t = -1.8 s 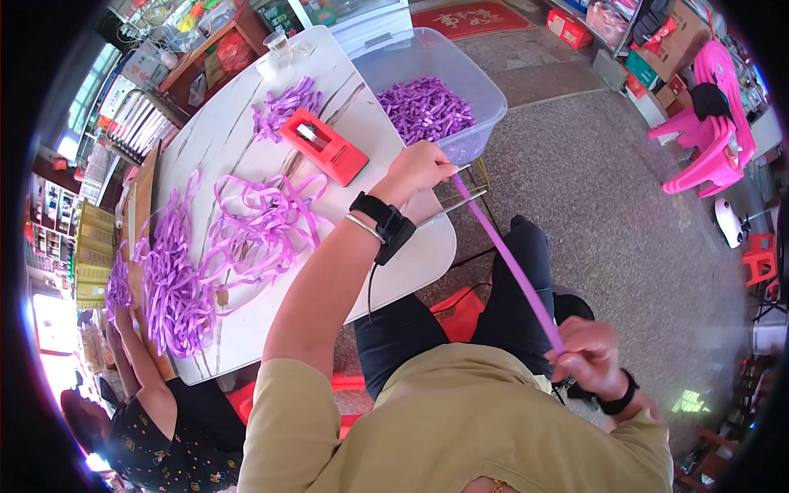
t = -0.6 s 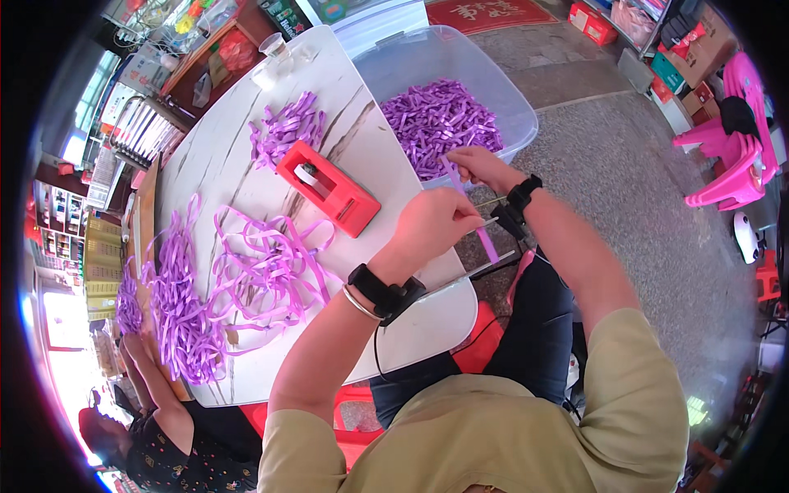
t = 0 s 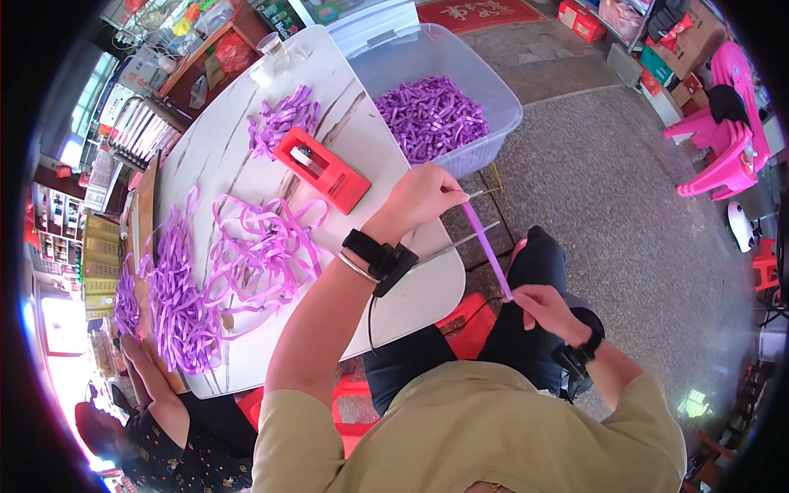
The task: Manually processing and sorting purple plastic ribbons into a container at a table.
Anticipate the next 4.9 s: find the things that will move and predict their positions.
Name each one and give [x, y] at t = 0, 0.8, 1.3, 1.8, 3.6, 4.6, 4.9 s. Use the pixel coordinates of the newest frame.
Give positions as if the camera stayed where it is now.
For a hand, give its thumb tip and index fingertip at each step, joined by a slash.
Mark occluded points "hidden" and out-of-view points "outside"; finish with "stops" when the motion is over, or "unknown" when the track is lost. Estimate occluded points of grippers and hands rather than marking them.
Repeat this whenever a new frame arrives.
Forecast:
purple ribbon loop: [486, 245] [463, 191] [472, 215] [473, 216] [479, 229] [474, 218] [480, 225]
left hand: [460, 200]/[454, 197] [448, 194]/[442, 191] [457, 192]/[454, 189] [462, 199]/[454, 198] [480, 260]/[484, 240] stops
right hand: [516, 297]/[508, 303] [460, 141]/[443, 152] [459, 166]/[454, 176] [483, 239]/[480, 242] [325, 164]/[342, 171] [455, 184]/[465, 188] [473, 214]/[485, 212]

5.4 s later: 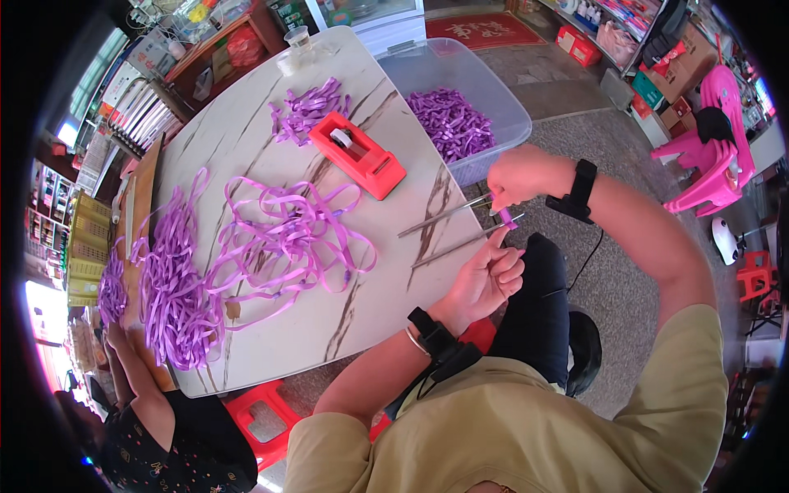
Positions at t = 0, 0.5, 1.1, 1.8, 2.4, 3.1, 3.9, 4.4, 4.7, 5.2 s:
right hand: [499, 209]/[512, 198] [506, 196]/[523, 195] [485, 212]/[465, 210] [492, 209]/[493, 216] [513, 195]/[502, 210] [510, 190]/[508, 199] [511, 202]/[506, 209] [482, 219]/[476, 224] [484, 215]/[474, 223] [499, 196]/[507, 204]

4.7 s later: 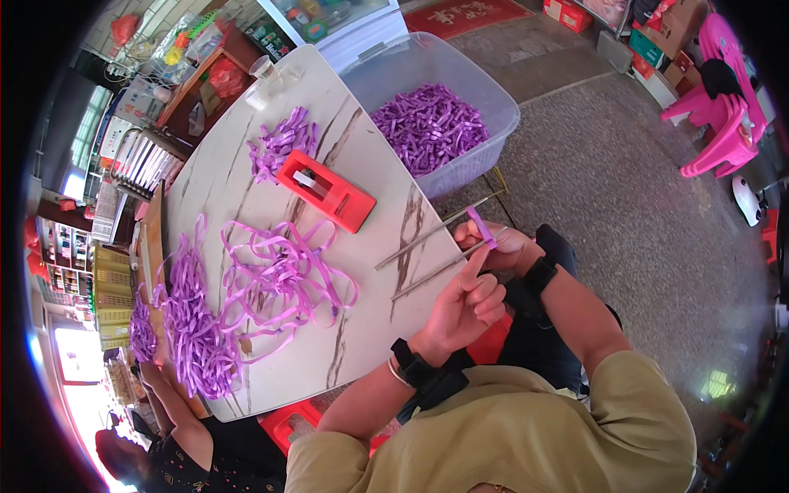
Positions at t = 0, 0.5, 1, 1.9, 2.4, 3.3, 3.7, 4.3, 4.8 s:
purple ribbon loop: [481, 227] [482, 228] [483, 226] [592, 157] hidden hidden hidden hidden hidden
purple ribbon loop: hidden hidden hidden hidden [328, 237] [148, 229] [446, 316] [533, 173] [539, 205]
left hand: [480, 280]/[492, 242] [478, 278]/[488, 243] [480, 278]/[491, 243] [479, 263]/[507, 249] [324, 249]/[320, 240] [106, 183]/[138, 161] [392, 228]/[436, 209] [456, 181]/[480, 160] [369, 207]/[392, 177]
right hand: [469, 228]/[460, 237] [480, 208]/[493, 213] [482, 212]/[471, 230] [580, 134]/[578, 142] [304, 101]/[312, 91] [250, 105]/[243, 109] [473, 223]/[472, 238] [641, 157]/[625, 178] [672, 200]/[661, 220]

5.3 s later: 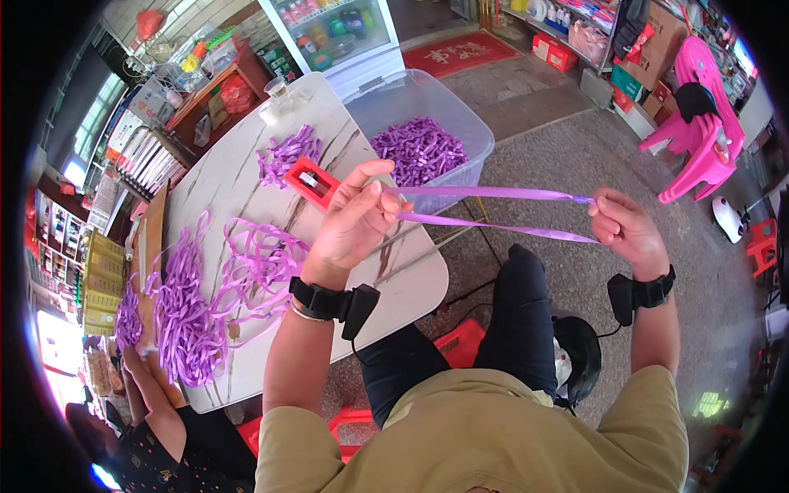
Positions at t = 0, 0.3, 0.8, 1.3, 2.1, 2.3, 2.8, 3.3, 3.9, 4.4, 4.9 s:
purple ribbon loop: [493, 192] [488, 196] [486, 195] [476, 201] [463, 209] [465, 212] [457, 211] [490, 254] [481, 279] [470, 266] [468, 248]
left hand: [372, 187]/[389, 165] [368, 193]/[384, 172] [384, 210]/[383, 183] [367, 214]/[364, 192] [363, 227]/[364, 208] [365, 222]/[367, 205] [361, 219]/[366, 218] [395, 295]/[393, 302] [397, 279]/[404, 287] [388, 273]/[404, 286] [394, 279]/[408, 285]
right hand: [602, 198]/[597, 213] [597, 199]/[592, 214] [598, 201]/[593, 217] [589, 207]/[573, 220] [565, 215]/[537, 214] [568, 211]/[542, 217] [569, 212]/[552, 219] [591, 204]/[584, 218] [549, 239]/[544, 252] [554, 227]/[552, 242] [557, 224]/[554, 239]

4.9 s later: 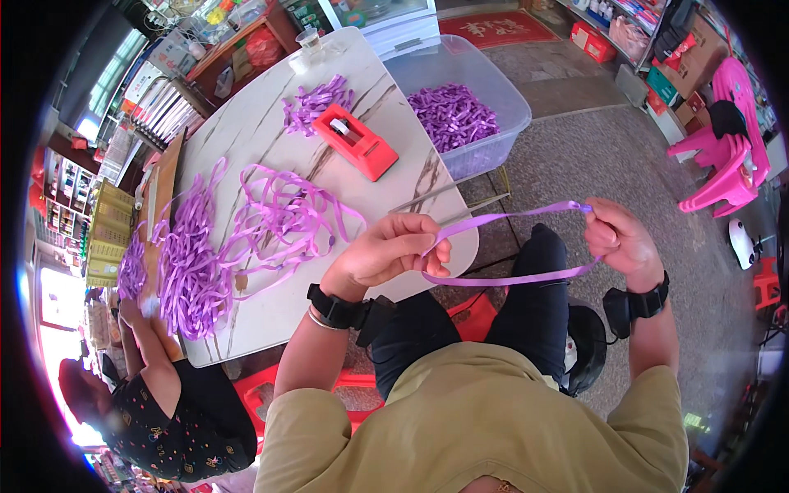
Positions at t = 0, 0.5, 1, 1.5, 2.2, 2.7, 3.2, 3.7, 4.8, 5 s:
purple ribbon loop: [509, 214] [496, 204] [488, 202] [489, 200] [517, 205] [552, 171] [534, 175] [522, 191] [532, 184] [533, 191]
left hand: [428, 236]/[442, 244] [407, 200]/[400, 205] [375, 190]/[386, 192] [385, 198]/[395, 189] [428, 223]/[445, 231] [553, 178]/[560, 180] [533, 91]/[544, 107] [445, 164]/[444, 203] [458, 234]/[453, 226] [458, 236]/[460, 221]
right hand: [597, 205]/[593, 219] [588, 214]/[579, 234] [598, 216]/[592, 230] [598, 208]/[591, 221] [603, 203]/[593, 210] [547, 207]/[542, 193] [537, 239]/[525, 241] [579, 231]/[578, 221] [572, 201]/[597, 155] [571, 192]/[577, 145]

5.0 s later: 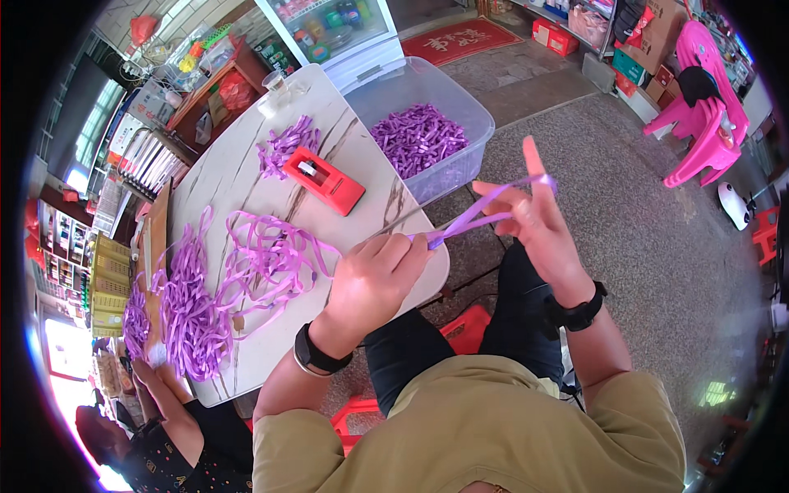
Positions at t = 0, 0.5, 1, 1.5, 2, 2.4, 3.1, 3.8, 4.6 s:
purple ribbon loop: [485, 206] [484, 223] [495, 237] [484, 261] [486, 264] [496, 222] [448, 202] [447, 211] [488, 266]
left hand: [420, 260]/[419, 245] [436, 261]/[434, 250] [441, 258]/[439, 255] [458, 267]/[453, 267] [476, 239]/[473, 276] [440, 179]/[448, 186] [441, 185]/[438, 184] [445, 198]/[439, 196] [441, 193]/[434, 195]
right hand: [520, 199]/[526, 150] [465, 242]/[453, 221] [498, 289]/[477, 231] [487, 253]/[486, 269] [508, 239]/[507, 261] [523, 191]/[521, 204] [455, 212]/[449, 215] [460, 219]/[454, 220] [527, 346]/[530, 344]

